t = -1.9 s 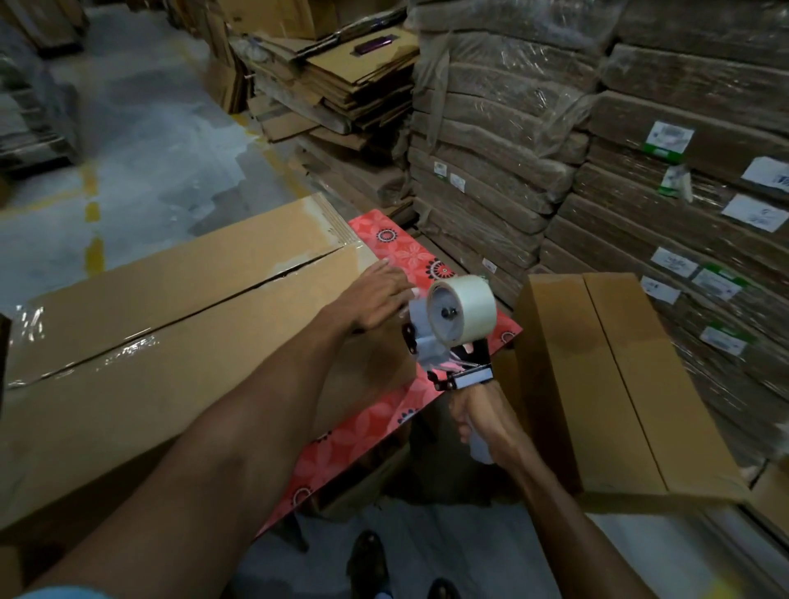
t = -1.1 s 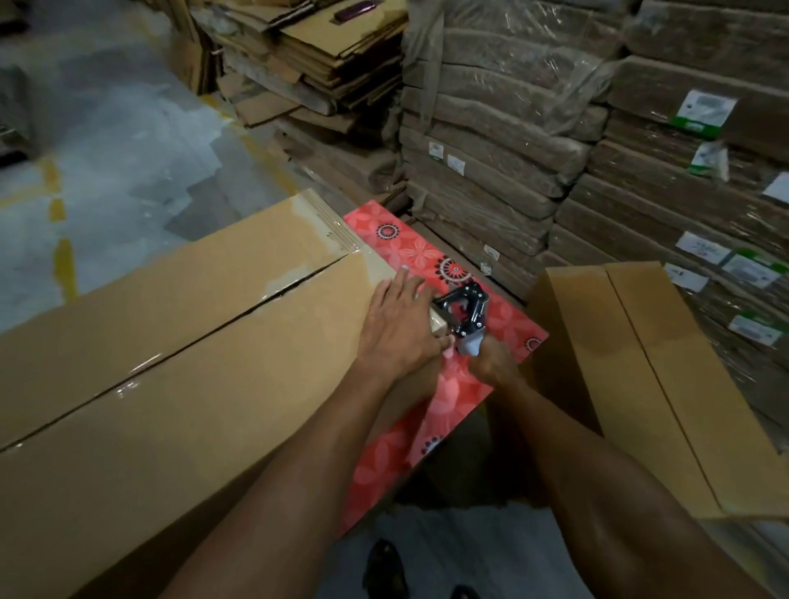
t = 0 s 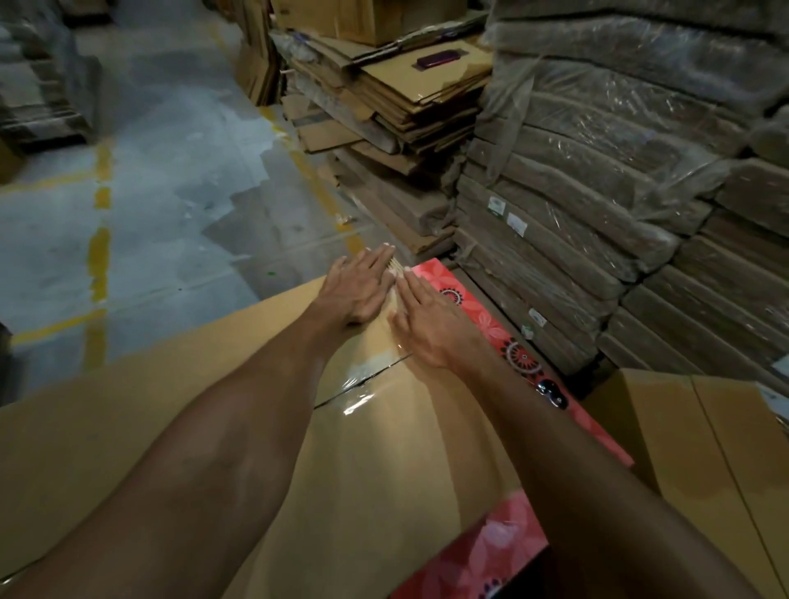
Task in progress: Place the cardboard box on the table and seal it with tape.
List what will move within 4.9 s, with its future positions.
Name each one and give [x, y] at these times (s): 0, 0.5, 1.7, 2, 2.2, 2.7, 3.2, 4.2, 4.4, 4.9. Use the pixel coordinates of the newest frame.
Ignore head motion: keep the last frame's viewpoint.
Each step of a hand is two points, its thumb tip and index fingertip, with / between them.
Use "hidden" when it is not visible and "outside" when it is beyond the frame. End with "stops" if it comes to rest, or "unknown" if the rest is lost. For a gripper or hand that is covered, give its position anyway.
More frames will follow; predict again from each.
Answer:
wide brown cardboard box: [265, 457] [265, 457] [265, 457] [265, 457] [265, 457] [265, 457] [262, 480] [157, 469] outside outside
left hand: [391, 271]/[391, 246] [429, 322]/[433, 287] [405, 401]/[376, 352] [203, 525]/[182, 464] [177, 544]/[166, 479] [36, 591]/[1, 540] outside outside unknown
right hand: [395, 307]/[403, 272] [430, 355]/[436, 314] [502, 471]/[495, 423] [201, 525]/[186, 465] [185, 548]/[186, 478] [434, 399]/[435, 351] [368, 521]/[332, 501] [302, 578]/[300, 535] outside outside

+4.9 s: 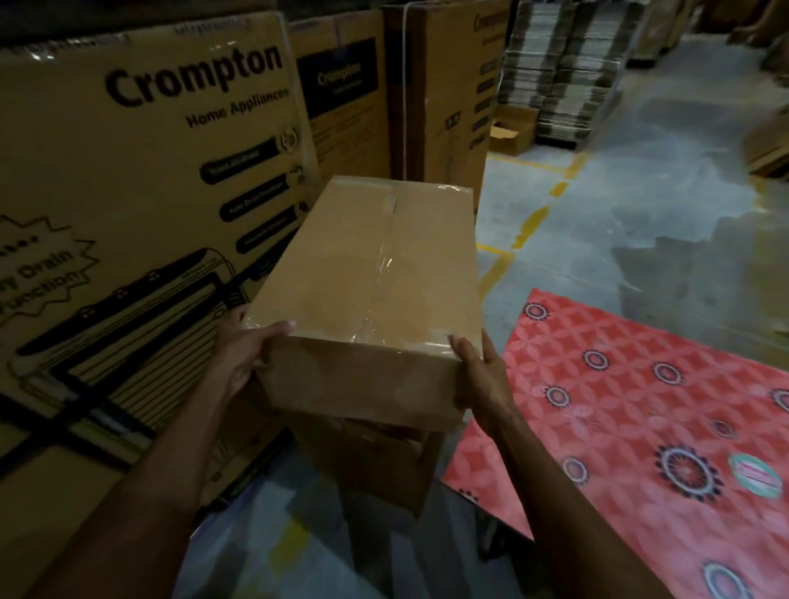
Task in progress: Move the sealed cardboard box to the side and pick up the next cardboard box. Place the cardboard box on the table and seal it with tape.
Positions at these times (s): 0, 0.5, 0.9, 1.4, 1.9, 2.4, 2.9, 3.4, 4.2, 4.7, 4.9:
wide brown cardboard box: [376, 296] [368, 316] [394, 318] stops
long brown cardboard box: outside outside outside outside hidden hidden outside outside [755, 450] outside outside
left hand: [295, 326]/[264, 309] [321, 336]/[302, 307] [786, 517]/outside outside outside unknown
right hand: [458, 334]/[470, 317] [462, 358]/[465, 358] outside unknown

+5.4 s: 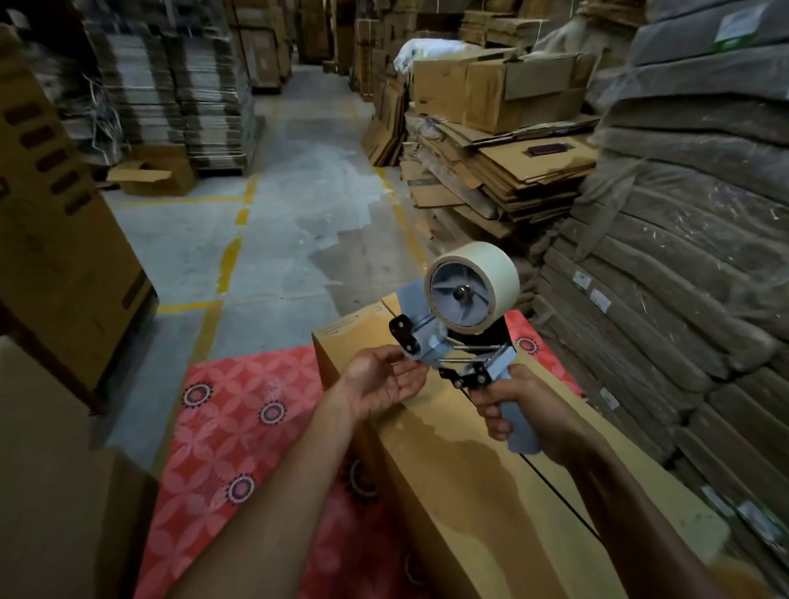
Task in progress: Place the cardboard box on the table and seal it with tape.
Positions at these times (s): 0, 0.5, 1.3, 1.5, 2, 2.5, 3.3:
tape dispenser with gray handle: [462, 333] [442, 300] [419, 303] [422, 303] [423, 302] [466, 358] [489, 378]
left hand: [409, 353]/[415, 363] [377, 294]/[379, 298] [382, 302]/[374, 307] [372, 306]/[375, 308] [393, 314]/[404, 310] [401, 300]/[390, 292] [409, 291]/[379, 274]
right hand: [475, 400]/[477, 395] [450, 367]/[453, 361] [431, 358]/[434, 358] [432, 360]/[433, 359] [430, 357]/[431, 358] [490, 428]/[489, 425] [509, 453]/[509, 453]

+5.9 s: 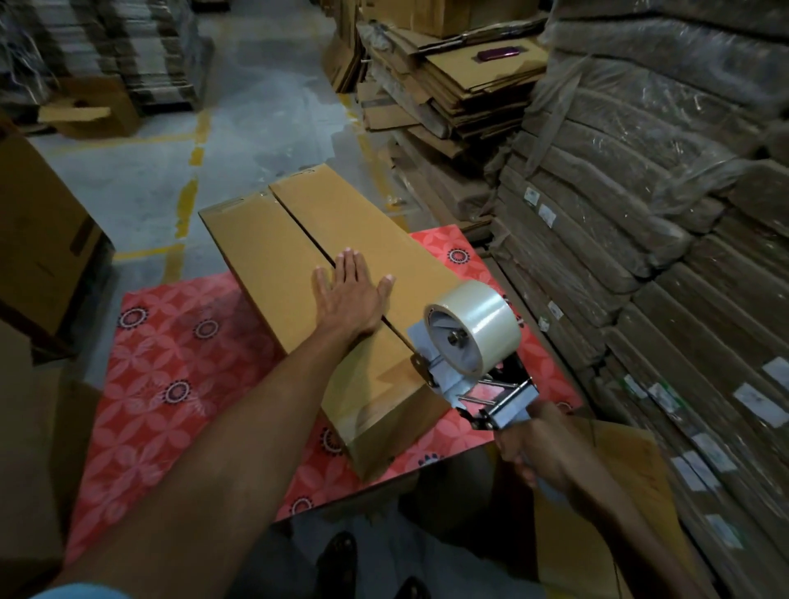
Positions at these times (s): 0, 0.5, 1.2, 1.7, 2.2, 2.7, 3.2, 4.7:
tape dispenser with gray handle: [475, 367] [502, 410] [449, 379] [470, 405] [518, 360] [513, 351] stops
long brown cardboard box: [345, 303] [345, 303] [345, 303] [345, 303] [345, 303] [336, 292] [334, 286] [334, 286]
left hand: [390, 271]/[353, 249] [432, 313]/[396, 279] [393, 334]/[407, 291] [416, 345]/[405, 293] [411, 351]/[401, 298] [391, 318]/[385, 293] [279, 204]/[269, 188] [339, 263]/[325, 235]
right hand: [507, 437]/[513, 446] [526, 497]/[535, 502] [466, 463]/[471, 459] [451, 482]/[458, 479] [511, 415]/[529, 402] [503, 309]/[506, 310] [301, 232]/[299, 221] [339, 319]/[349, 286]

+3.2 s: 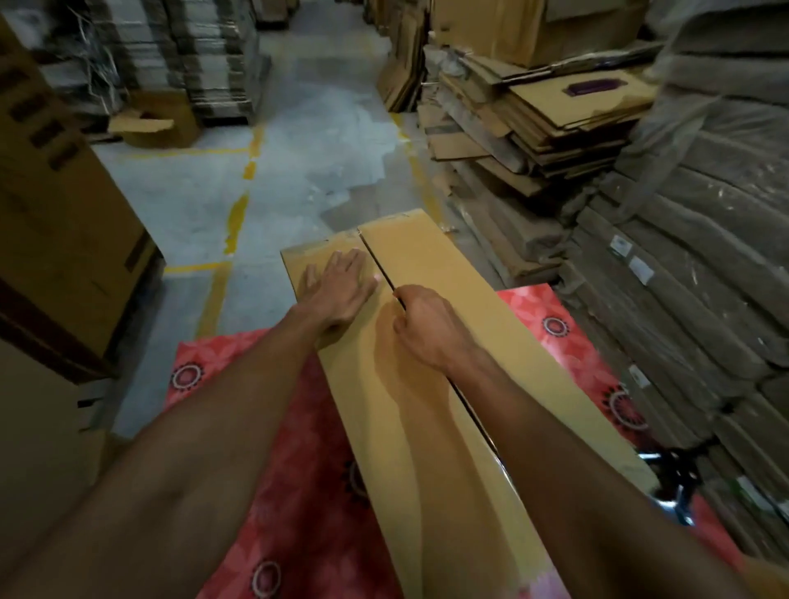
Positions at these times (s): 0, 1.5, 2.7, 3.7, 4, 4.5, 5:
tape dispenser with gray handle: [672, 479] [672, 479] [672, 479] [647, 474] [654, 428] [640, 341] [619, 343]
long brown cardboard box: [456, 401] [456, 401] [327, 480] [354, 459] stops
left hand: [376, 276]/[360, 251] [457, 368]/[434, 324] [507, 518]/[470, 445] [606, 417]/[584, 369] [604, 415]/[588, 372] [560, 338]/[566, 356] [532, 364]/[544, 370]
right hand: [403, 318]/[399, 299] [472, 469]/[476, 410] [593, 481]/[569, 428] [653, 562]/[672, 548] [677, 495]/[665, 503] [645, 441]/[645, 434] [613, 446]/[617, 432]

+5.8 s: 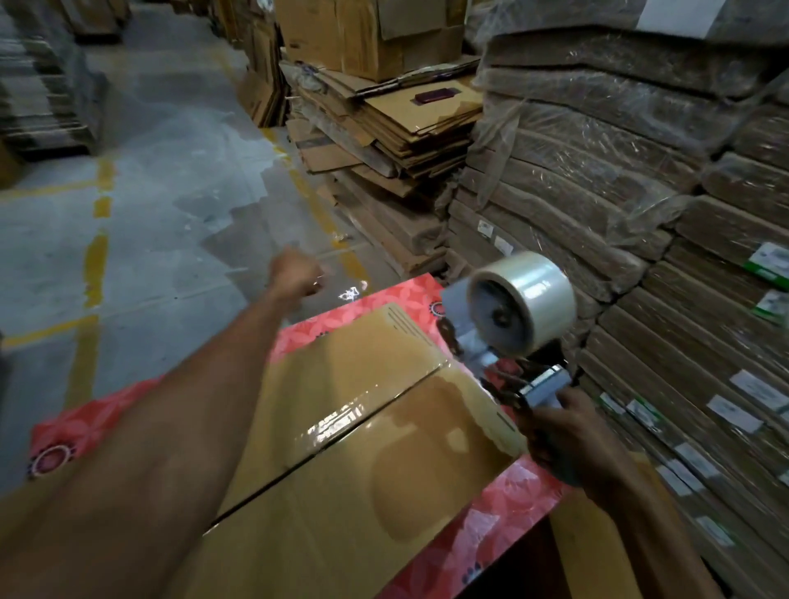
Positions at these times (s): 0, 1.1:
tape dispenser with gray handle: [508, 346] [498, 308]
left hand: [325, 277]/[328, 281] [433, 315]/[435, 299]
right hand: [511, 417]/[511, 407] [475, 370]/[481, 370]

